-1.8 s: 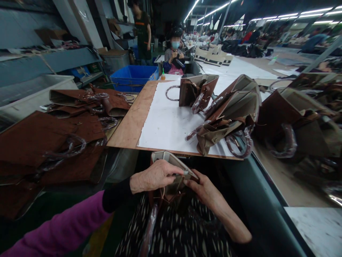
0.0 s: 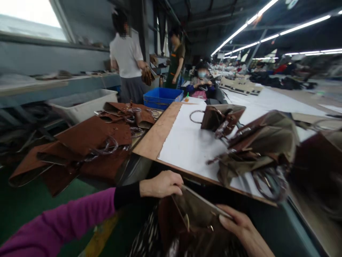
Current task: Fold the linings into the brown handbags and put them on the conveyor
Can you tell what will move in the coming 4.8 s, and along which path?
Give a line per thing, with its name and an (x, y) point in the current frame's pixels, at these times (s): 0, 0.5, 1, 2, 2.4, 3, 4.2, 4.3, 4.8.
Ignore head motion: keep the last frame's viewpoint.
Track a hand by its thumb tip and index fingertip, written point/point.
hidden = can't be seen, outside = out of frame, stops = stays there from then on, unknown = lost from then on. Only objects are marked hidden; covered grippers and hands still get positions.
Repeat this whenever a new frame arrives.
brown leather handbag with beige lining: (190, 225) (195, 222) (196, 221) (192, 219) (190, 219) (189, 220) (191, 218) (185, 218) (182, 229)
left hand: (183, 196)/(178, 194) (183, 190)/(178, 192) stops
right hand: (222, 219)/(211, 211) (221, 216)/(212, 210) (222, 213)/(215, 208) (212, 209)/(209, 201) (211, 203)/(209, 204) (203, 199)/(201, 198) (199, 193)/(200, 200) (198, 195)/(200, 202) (192, 198)/(193, 206)

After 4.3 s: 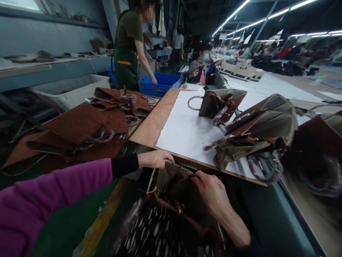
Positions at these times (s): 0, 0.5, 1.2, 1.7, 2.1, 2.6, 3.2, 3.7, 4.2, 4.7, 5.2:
brown leather handbag with beige lining: (183, 198) (180, 208) (183, 210) (184, 213) (190, 207) (191, 208) (189, 206) (186, 207) (183, 205) (182, 205) (183, 209)
left hand: (161, 171)/(173, 171) (164, 176)/(181, 169) (178, 173)/(179, 178) (177, 171)/(178, 176) (181, 171)/(181, 175) (181, 169)/(182, 172) (184, 169)/(188, 174) (182, 170)/(185, 174) (175, 174)/(177, 171) (178, 172)/(178, 174) (179, 168)/(177, 175)
right hand: (196, 178)/(197, 184) (189, 181)/(190, 187) (192, 179)/(192, 186) (193, 180)/(195, 188) (195, 179)/(199, 187) (196, 180)/(198, 187) (193, 176)/(190, 176) (191, 173)/(187, 176) (187, 172)/(186, 177) (187, 173)/(186, 178) (184, 170)/(185, 177)

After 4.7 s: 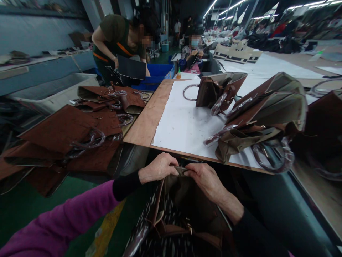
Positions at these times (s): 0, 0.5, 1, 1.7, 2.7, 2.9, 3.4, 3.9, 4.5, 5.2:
brown leather handbag with beige lining: (184, 208) (186, 212) (182, 212) (162, 178) (176, 210) (180, 210) (180, 213) (182, 215) (182, 215) (183, 220)
left hand: (177, 172)/(178, 173) (178, 168)/(177, 175) (174, 168)/(174, 171) (138, 166)/(149, 157) (159, 181)/(164, 177) (160, 182)/(166, 179) (163, 180)/(165, 180) (170, 183)/(182, 184) (183, 184)/(181, 189) (192, 191)/(188, 197)
right hand: (188, 171)/(187, 177) (184, 169)/(185, 176) (176, 170)/(175, 171) (176, 147)/(176, 149) (191, 189)/(190, 196) (194, 191)/(192, 200) (193, 197)/(191, 205) (196, 200)/(194, 206) (194, 188)/(206, 204) (195, 194)/(205, 211)

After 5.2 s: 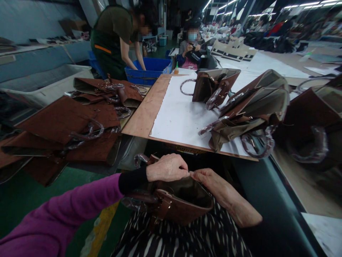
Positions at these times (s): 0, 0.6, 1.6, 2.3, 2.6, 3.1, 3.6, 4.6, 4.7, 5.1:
brown leather handbag with beige lining: (179, 196) (181, 197) (180, 197) (173, 190) (173, 191) (173, 191) (175, 189) (175, 193) stops
left hand: (187, 174)/(183, 179) (189, 179)/(187, 183) (189, 177)/(189, 181) (162, 170)/(166, 168) (163, 168)/(167, 166) (166, 167)/(167, 167) (164, 167)/(167, 166) (163, 169)/(164, 169) (161, 167)/(162, 169) (161, 167)/(159, 174)
right hand: (189, 173)/(197, 188) (190, 174)/(196, 188) (195, 180)/(192, 184) (183, 173)/(180, 169) (172, 166)/(170, 168) (172, 166)/(172, 170) (175, 167)/(176, 173) (171, 167)/(171, 176) (170, 167)/(172, 176) (170, 169)/(171, 179)

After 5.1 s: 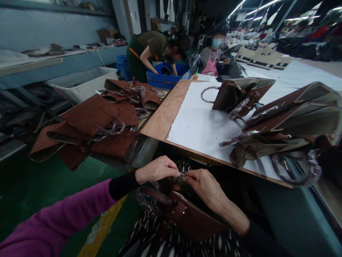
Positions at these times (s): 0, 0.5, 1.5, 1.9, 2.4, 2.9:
brown leather handbag with beige lining: (191, 207) (192, 207) (196, 208) stops
left hand: (179, 174)/(176, 181) (177, 179)/(175, 185) (192, 183)/(184, 184) (188, 182)/(182, 185) (191, 186)/(183, 188) (190, 185)/(181, 188)
right hand: (187, 178)/(188, 188) (183, 177)/(183, 188) (202, 191)/(202, 193) (208, 197)/(204, 192) (210, 196)/(211, 198) (212, 189)/(216, 200)

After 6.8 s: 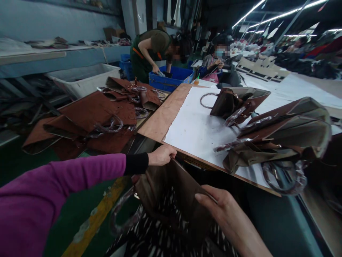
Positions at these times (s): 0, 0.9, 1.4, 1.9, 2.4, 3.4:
brown leather handbag with beige lining: (174, 194) (182, 199) (186, 201) (188, 198) (190, 200) (191, 200)
left hand: (166, 159)/(171, 162) (183, 172)/(187, 175) (191, 177)/(189, 180) (193, 174)/(192, 177) (194, 172)/(193, 175) (194, 170)/(193, 174)
right hand: (194, 194)/(195, 204) (210, 197)/(207, 205) (209, 196)/(209, 201) (215, 190)/(208, 188) (211, 187)/(205, 191) (212, 189)/(208, 198)

